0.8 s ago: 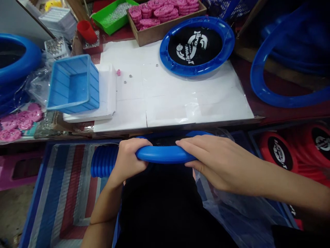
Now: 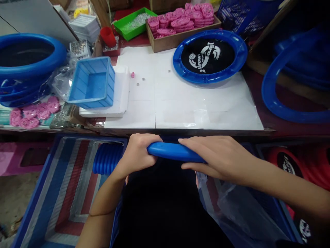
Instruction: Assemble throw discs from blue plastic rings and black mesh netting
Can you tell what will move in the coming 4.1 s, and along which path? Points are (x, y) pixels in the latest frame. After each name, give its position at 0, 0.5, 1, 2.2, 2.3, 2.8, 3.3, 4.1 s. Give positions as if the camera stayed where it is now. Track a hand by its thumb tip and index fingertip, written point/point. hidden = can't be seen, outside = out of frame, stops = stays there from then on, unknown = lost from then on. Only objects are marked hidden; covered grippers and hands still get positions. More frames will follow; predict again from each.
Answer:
blue ring disc with black mesh: (173, 149) (179, 157) (181, 161) (181, 163) (181, 163) (182, 159) (191, 152) (200, 168)
left hand: (150, 153)/(160, 149) (154, 166)/(155, 141) (176, 173)/(174, 156) (173, 173)/(181, 158) (173, 171)/(182, 158) (168, 166)/(174, 153) (168, 154)/(178, 135) (187, 192)/(190, 155)
right hand: (184, 162)/(181, 141) (202, 174)/(193, 160) (194, 178)/(184, 162) (190, 185)/(174, 160) (191, 184)/(177, 158) (198, 175)/(188, 160) (210, 172)/(195, 138) (214, 208)/(190, 164)

